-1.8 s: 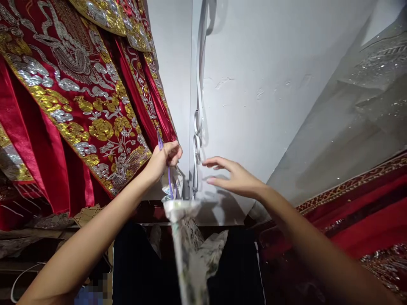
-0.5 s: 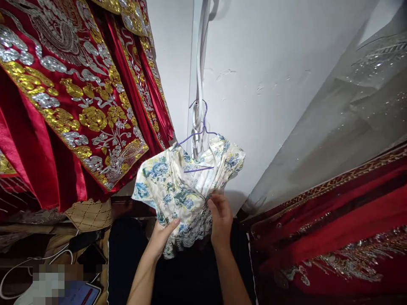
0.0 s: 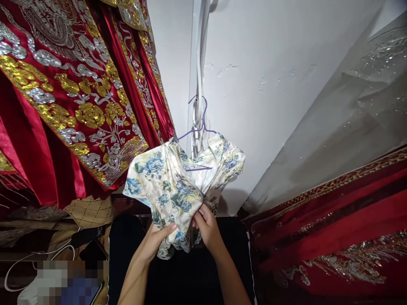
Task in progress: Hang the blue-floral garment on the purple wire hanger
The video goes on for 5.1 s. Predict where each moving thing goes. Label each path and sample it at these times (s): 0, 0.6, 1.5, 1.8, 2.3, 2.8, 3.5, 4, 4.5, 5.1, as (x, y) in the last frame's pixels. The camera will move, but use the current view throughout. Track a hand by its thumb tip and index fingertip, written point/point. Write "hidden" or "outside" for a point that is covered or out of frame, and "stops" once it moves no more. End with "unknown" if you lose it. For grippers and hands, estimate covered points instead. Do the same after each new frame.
blue-floral garment: (183, 193) (183, 194) (185, 188) (196, 178) (198, 179) (200, 178) (192, 180) (194, 214) (196, 214) (190, 194)
right hand: (193, 208)/(190, 209) (193, 208)/(192, 213) (193, 214)/(195, 223) (188, 217)/(192, 224) (208, 174)/(205, 183) (210, 153)/(205, 162) (204, 199)/(204, 208) (209, 215)/(208, 227) (195, 191)/(194, 188) (226, 161)/(229, 168)

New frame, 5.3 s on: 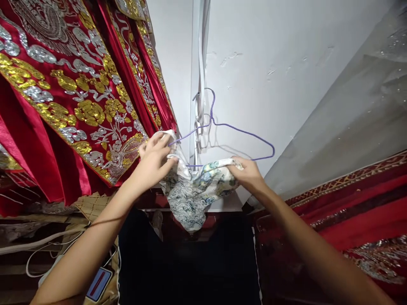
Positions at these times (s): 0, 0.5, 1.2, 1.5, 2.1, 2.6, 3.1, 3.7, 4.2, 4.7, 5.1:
blue-floral garment: (193, 186) (207, 185) (232, 187) (192, 245) (151, 227) (183, 179) (195, 183) (176, 182) (195, 175) (196, 173) (193, 178)
purple wire hanger: (213, 142) (208, 139) (227, 132) (178, 176) (154, 176) (183, 124) (193, 139) stops
left hand: (176, 157)/(170, 162) (171, 138)/(171, 137) (167, 126)/(167, 113) (193, 161)/(180, 180) (174, 152)/(153, 174) (129, 133)/(154, 143) (173, 198)/(172, 193) (165, 204)/(158, 197) (193, 203)/(194, 202) (193, 198)/(194, 199) (198, 149)/(198, 142)
right hand: (228, 165)/(227, 169) (260, 166)/(263, 154) (271, 131)/(272, 148) (198, 196)/(194, 195) (184, 186)/(176, 150) (241, 127)/(240, 130) (255, 165)/(257, 161) (193, 191)/(194, 201) (193, 199)/(192, 210) (202, 135)/(200, 144) (201, 143)/(199, 152)

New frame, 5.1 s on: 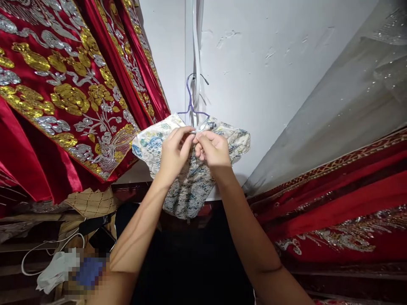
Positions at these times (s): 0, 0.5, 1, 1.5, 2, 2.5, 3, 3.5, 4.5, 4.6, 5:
blue-floral garment: (189, 169) (192, 168) (199, 195) (197, 195) (187, 187) (188, 178) (205, 167) (203, 166) (176, 178) (181, 169) (192, 176)
purple wire hanger: (191, 124) (191, 124) (191, 124) (191, 124) (191, 124) (199, 128) (197, 122) (170, 114) (207, 128) (220, 113) (199, 127)
right hand: (197, 134)/(195, 143) (193, 176)/(192, 185) (205, 182)/(198, 193) (195, 170)/(192, 166) (212, 156)/(204, 157) (219, 153)/(216, 132) (243, 119)/(242, 134) (201, 119)/(199, 126) (215, 149)/(235, 115) (226, 144)/(240, 110) (224, 155)/(218, 135)

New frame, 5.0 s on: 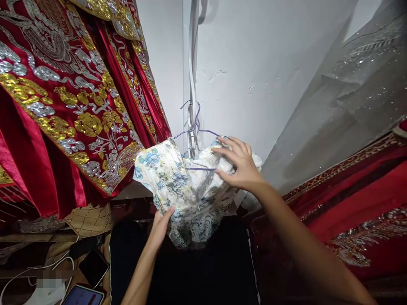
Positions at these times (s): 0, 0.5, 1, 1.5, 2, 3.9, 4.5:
blue-floral garment: (191, 191) (180, 191) (178, 191) (200, 181) (194, 181) (203, 245) (182, 208)
left hand: (173, 206)/(172, 199) (175, 218)/(173, 208) (159, 217)/(152, 214) (197, 220)/(199, 220) (198, 209)/(199, 209) (199, 218)/(201, 229) (147, 221)/(151, 220)
right hand: (219, 171)/(213, 153) (195, 204)/(193, 214) (200, 213)/(205, 222) (202, 205)/(199, 214) (203, 157)/(198, 163) (203, 232)/(198, 232) (196, 170)/(197, 174)

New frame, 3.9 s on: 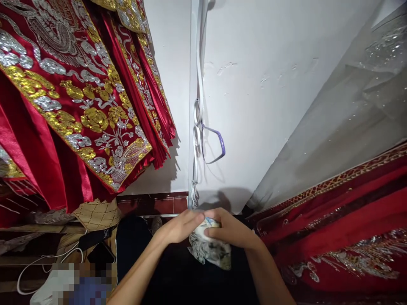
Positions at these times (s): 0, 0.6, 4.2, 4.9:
blue-floral garment: (209, 244) (187, 206) (165, 179) (177, 191)
purple wire hanger: (210, 142) (210, 142) (179, 132) (193, 146)
left hand: (206, 216)/(207, 227) (153, 217)/(156, 216) (145, 170)/(159, 169) (184, 218)/(179, 207)
right hand: (209, 231)/(204, 230) (202, 167)/(203, 172) (217, 145)/(213, 119) (194, 202)/(195, 216)

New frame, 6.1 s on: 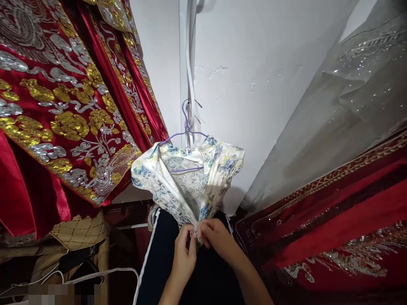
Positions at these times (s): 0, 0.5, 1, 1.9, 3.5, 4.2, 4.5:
blue-floral garment: (189, 186) (190, 182) (196, 178) (216, 211) (186, 198) (197, 188) (203, 186)
purple wire hanger: (187, 150) (187, 150) (187, 150) (187, 150) (187, 150) (187, 142) (184, 139)
left hand: (196, 231)/(198, 236) (194, 209)/(195, 209) (157, 137)/(159, 137) (218, 218)/(225, 216) (152, 171)/(153, 176) (149, 143)/(150, 141) (160, 137)/(158, 144)
right hand: (198, 222)/(201, 236) (192, 150)/(189, 161) (197, 172)/(197, 182) (219, 187)/(197, 201) (214, 166)/(213, 172) (234, 148)/(238, 155) (215, 133)/(219, 144)

